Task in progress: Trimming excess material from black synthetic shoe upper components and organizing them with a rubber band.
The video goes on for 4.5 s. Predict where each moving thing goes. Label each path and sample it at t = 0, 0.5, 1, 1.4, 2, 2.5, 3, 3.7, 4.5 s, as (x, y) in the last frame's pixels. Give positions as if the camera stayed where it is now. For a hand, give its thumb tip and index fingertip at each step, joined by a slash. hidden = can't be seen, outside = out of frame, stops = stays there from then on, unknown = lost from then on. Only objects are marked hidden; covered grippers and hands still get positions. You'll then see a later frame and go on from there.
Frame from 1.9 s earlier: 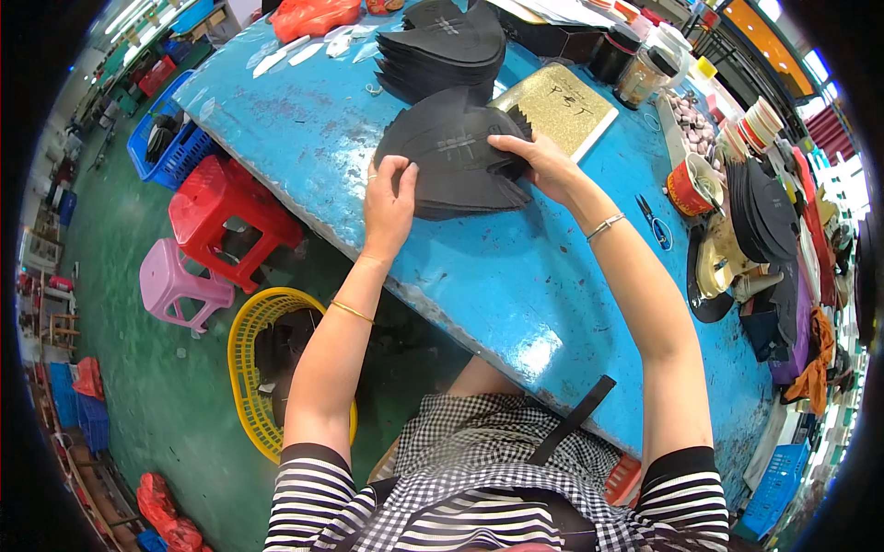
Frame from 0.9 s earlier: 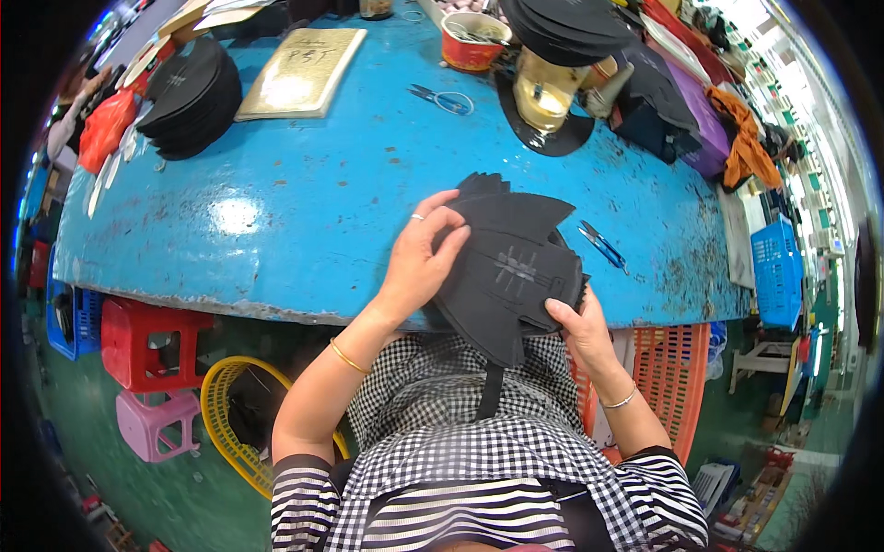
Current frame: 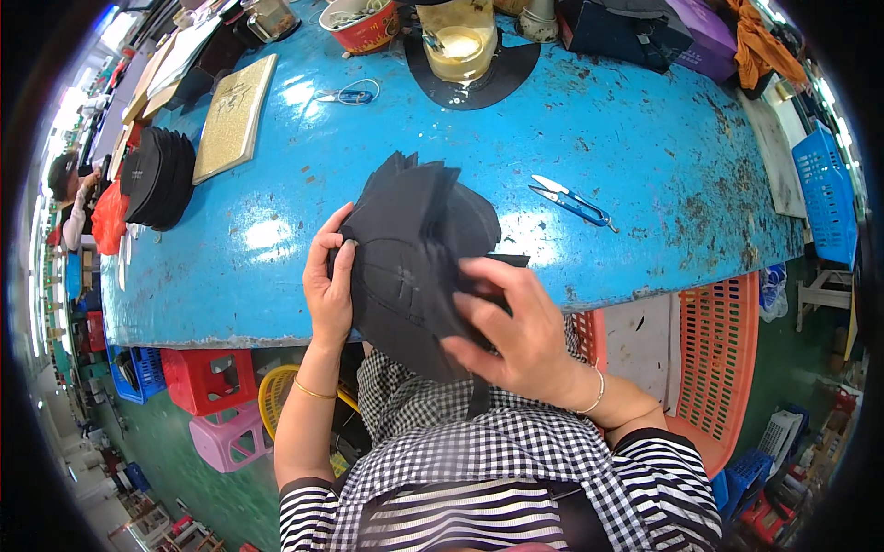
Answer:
stack of black shoe uppers: (407, 269) (407, 265) (414, 251) (416, 256) (417, 297) (437, 264) stops
blue thread snips: (573, 201) (573, 201) (573, 201) (573, 201) (573, 201) (573, 201) (600, 174) (558, 240) (485, 293)
long black ribbon: hidden hidden (327, 322) (384, 366) (320, 344) (264, 322) (341, 325) (335, 318) (338, 329)
left hand: (349, 245)/(347, 246) (344, 245)/(343, 246) (318, 302)/(325, 309) (381, 375)/(388, 374) (352, 341)/(355, 338) (256, 267)/(258, 259) (424, 282)/(420, 272) (419, 292)/(421, 279) (424, 277)/(412, 261)
right hand: (452, 343)/(466, 298) (452, 303)/(478, 220) (459, 179)/(444, 163) (457, 207)/(461, 188) (485, 296)/(493, 253) (582, 232)/(574, 238) (586, 187)/(593, 193) (529, 262)/(531, 248) (494, 291)/(489, 280)

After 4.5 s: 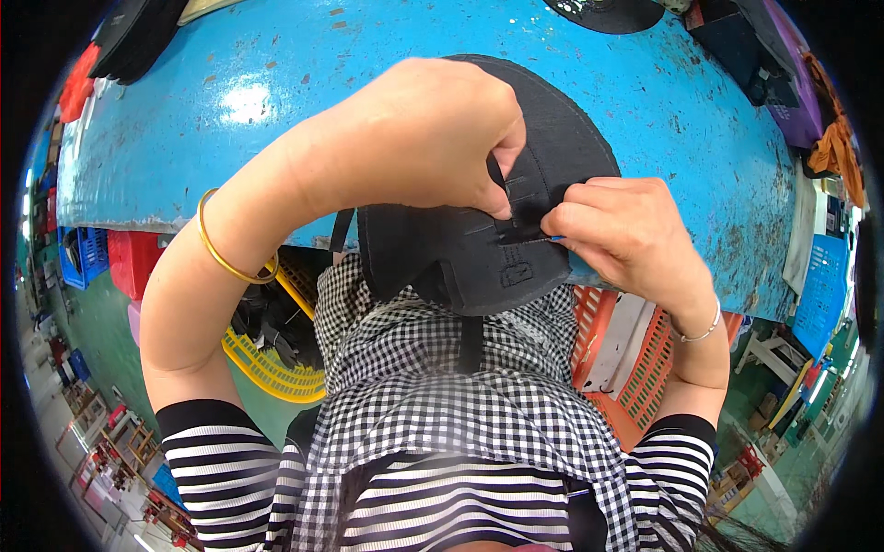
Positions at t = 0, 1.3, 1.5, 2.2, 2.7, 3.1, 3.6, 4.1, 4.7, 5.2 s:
blue thread snips: (550, 235) (452, 245) (447, 225) (702, 207) (546, 220) (548, 162) (458, 235) (742, 169) (573, 229) (538, 190)
long black ribbon: (341, 229) (285, 137) (247, 136) (339, 234) (347, 227) (347, 227) (325, 180) (315, 199) (341, 236) (345, 219)
black shoe upper piece: (514, 207) (514, 207) (488, 166) (633, 109) stops
black shoe upper piece: hidden hidden hidden (491, 193) (491, 193) (491, 193) (473, 174) (665, 141) (684, 171) (684, 171)
left hand: (487, 189)/(475, 164) outside outside (483, 207)/(479, 183) (466, 160)/(452, 137) (468, 152)/(458, 135) (426, 32)/(427, 40) (463, 118)/(456, 114) (485, 185)/(473, 157) (469, 151)/(467, 136)
right hand: (562, 237)/(568, 224) (493, 248)/(488, 218) (490, 217)/(492, 199) (691, 212)/(690, 192) (548, 227)/(553, 216) (540, 181)/(565, 151) (502, 240)/(493, 204) (721, 160)/(708, 143) (581, 231)/(587, 218) (548, 198)/(553, 187)

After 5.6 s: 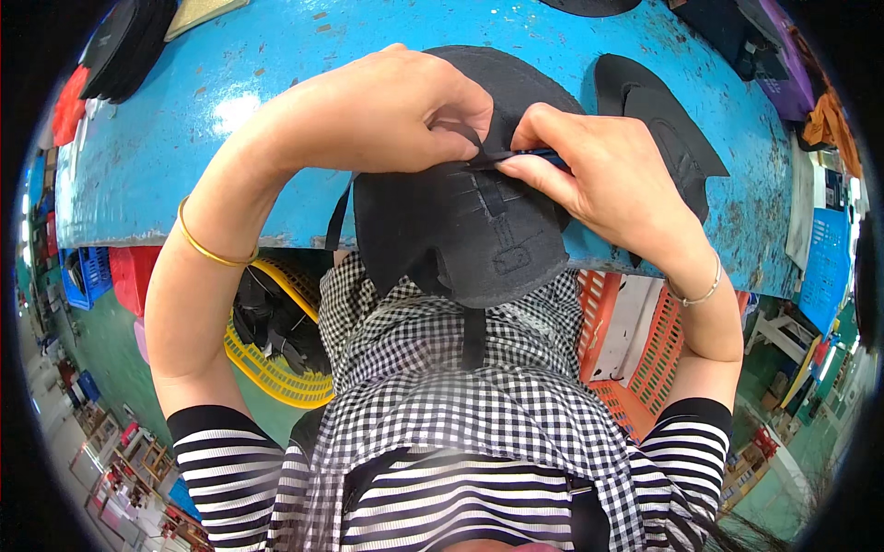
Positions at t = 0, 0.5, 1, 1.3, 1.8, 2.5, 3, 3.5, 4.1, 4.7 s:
blue thread snips: (522, 156) (444, 241) (765, 179) (735, 203) (526, 224) (508, 149) (417, 221) (756, 198) (528, 212) (546, 146)
long black ribbon: (337, 218) (273, 150) (314, 200) (331, 218) (337, 209) (341, 204) (298, 135) (335, 210) (350, 206) (351, 208)
black shoe upper piece: (481, 186) (481, 186) (690, 147) (664, 143) (664, 143) (664, 143) (664, 143) hidden hidden hidden
black shoe upper piece: hidden hidden (478, 181) (478, 181) (478, 181) (478, 181) (478, 181) (670, 149) (668, 133) (668, 133)
left hand: (456, 152)/(459, 133) outside (455, 143)/(441, 134) (470, 197)/(466, 182) (452, 164)/(434, 142) (450, 143)/(445, 126) outside (475, 186)/(468, 169) (459, 151)/(450, 120) (463, 138)/(460, 113)
right hand: (513, 174)/(541, 148) (475, 235)/(483, 207) (745, 187)/(737, 167) (729, 210)/(719, 195) (539, 218)/(544, 209) (507, 165)/(530, 138) (483, 216)/(476, 184) (754, 198)/(742, 183) (542, 214)/(549, 203) (530, 168)/(558, 144)

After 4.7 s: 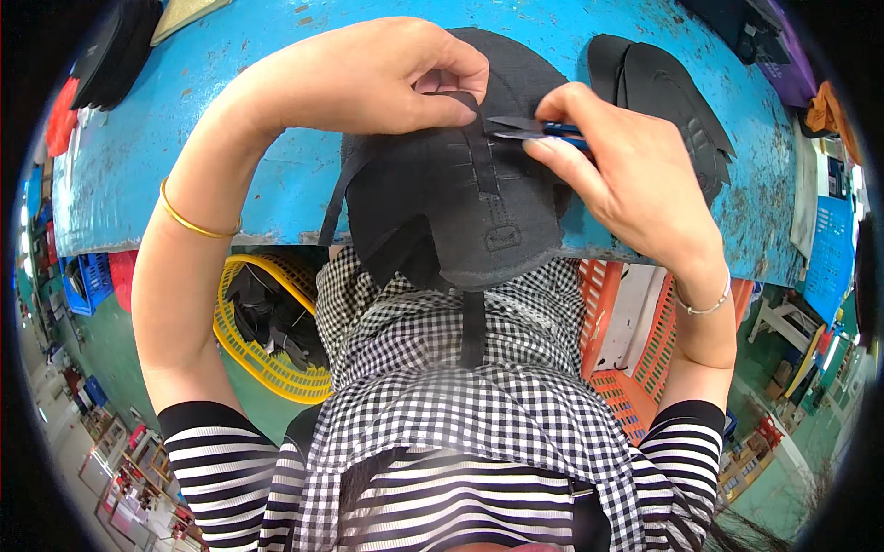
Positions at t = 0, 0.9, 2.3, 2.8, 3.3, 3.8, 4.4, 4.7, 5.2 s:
blue thread snips: (541, 131) (524, 123) (512, 147) (534, 143) (423, 222) (764, 161) (529, 172) (511, 191) (509, 122)
long black ribbon: (336, 204) (277, 159) (323, 216) (327, 207) (271, 146) (321, 209) (324, 210) stops
black shoe upper piece: (470, 166) (458, 155) (667, 108) (667, 108) (667, 108) hidden hidden hidden hidden
black shoe upper piece: hidden hidden (460, 167) (460, 167) (460, 167) (682, 115) (666, 93) stops
left hand: (452, 125)/(448, 99) outside (445, 135)/(434, 122) (434, 96)/(432, 84) outside (461, 153)/(448, 143) (453, 164)/(449, 149) (435, 135)/(420, 112) (424, 133)/(427, 114)
right hand: (525, 155)/(555, 129) (525, 142)/(528, 116) (522, 153)/(527, 134) (514, 159)/(533, 139) (476, 218)/(469, 186) (757, 170)/(743, 146) (538, 176)/(542, 162) (536, 182)/(538, 167) (507, 140)/(525, 113)

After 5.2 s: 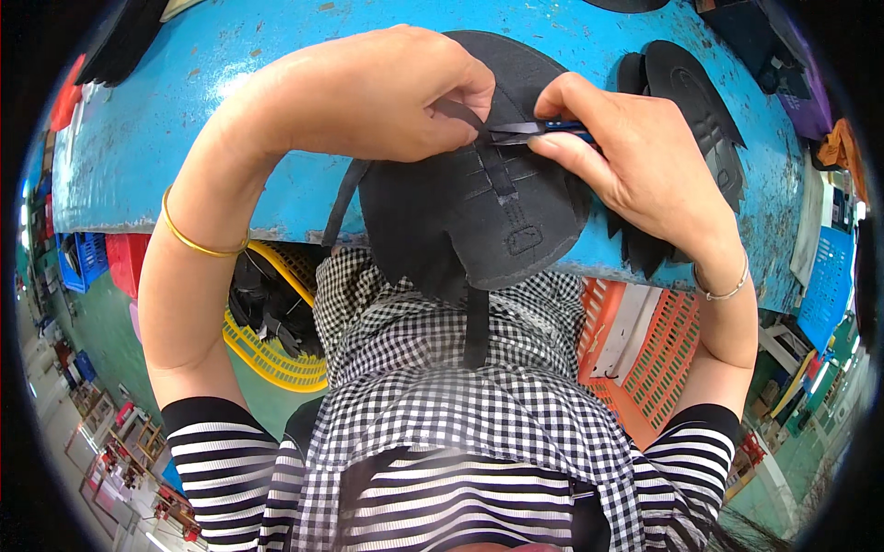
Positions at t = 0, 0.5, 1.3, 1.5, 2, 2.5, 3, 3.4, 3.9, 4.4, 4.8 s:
blue thread snips: (539, 131) (503, 121) (762, 186) (788, 201) (550, 187) (522, 146) (515, 128) (437, 217) (556, 197) (658, 188) (546, 192)
long black ribbon: (343, 201) (344, 198) (307, 170) (328, 207) (343, 207) (346, 201) (348, 200) (292, 148) (316, 196) (335, 212) (344, 205)
black shoe upper piece: (483, 168) (483, 168) (639, 107) (703, 160) (695, 153) (695, 153) (695, 153) (695, 153) hidden hidden hidden
black shoe upper piece: hidden hidden (495, 171) (495, 171) (495, 171) (495, 171) (495, 171) (495, 171) (694, 133) (681, 141) (681, 141)
left hand: (449, 133)/(453, 113) (455, 118)/(457, 102) (482, 30)/(473, 28) (484, 161)/(476, 147) (469, 141)/(457, 117) (465, 124)/(458, 106) (461, 113)/(458, 100) outside (464, 105)/(454, 93) (481, 171)/(472, 154) (459, 138)/(450, 117)
right hand: (535, 149)/(555, 123) (511, 132)/(537, 103) (674, 145)/(668, 105) (780, 207)/(770, 180) (565, 194)/(565, 178) (542, 159)/(547, 137) (534, 141)/(555, 121) (492, 215)/(485, 184) (740, 177)/(736, 141) (647, 192)/(650, 171) (551, 195)/(557, 182)

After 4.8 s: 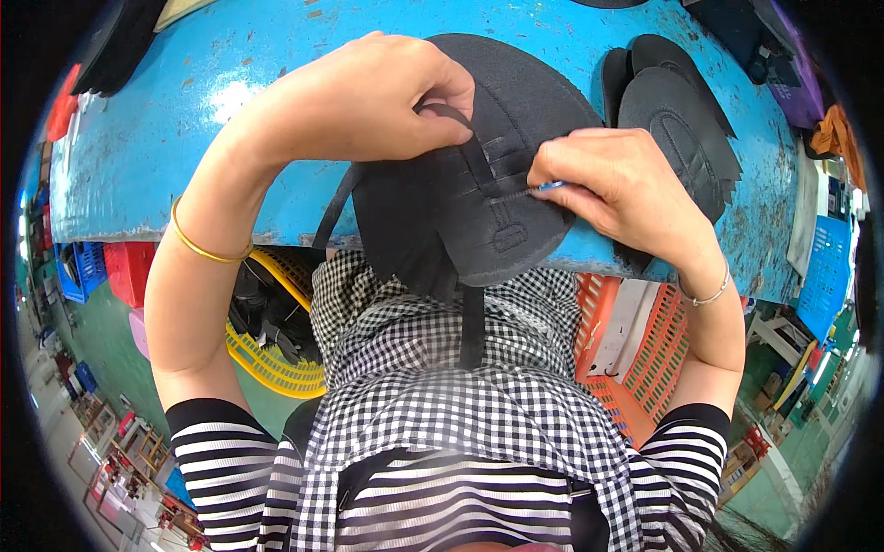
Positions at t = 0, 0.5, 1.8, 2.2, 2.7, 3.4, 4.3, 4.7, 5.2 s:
blue thread snips: (539, 188) (521, 130) (742, 143) (555, 40) (622, 63) (506, 249) (496, 269) (648, 162) (577, 177)
long black ribbon: (334, 207) (338, 205) (345, 140) (355, 126) (334, 108) (441, 230) (92, 141) (275, 206) (309, 229)
black shoe upper piece: (481, 163) (481, 163) (651, 128) (663, 140) (697, 160) (714, 164) stops
left hand: (449, 136)/(439, 115) (447, 125)/(446, 109) (346, 144)/(344, 148) (355, 131)/(353, 134) (331, 114)/(337, 113) (474, 226)/(466, 217) unknown
right hand: (544, 191)/(549, 178) (517, 144)/(542, 116) (733, 132)/(718, 133) (570, 60)/(566, 46) (628, 74)/(621, 63) (502, 257)/(519, 234) (504, 262)/(505, 251) (624, 179)/(636, 147) (579, 181)/(590, 170)

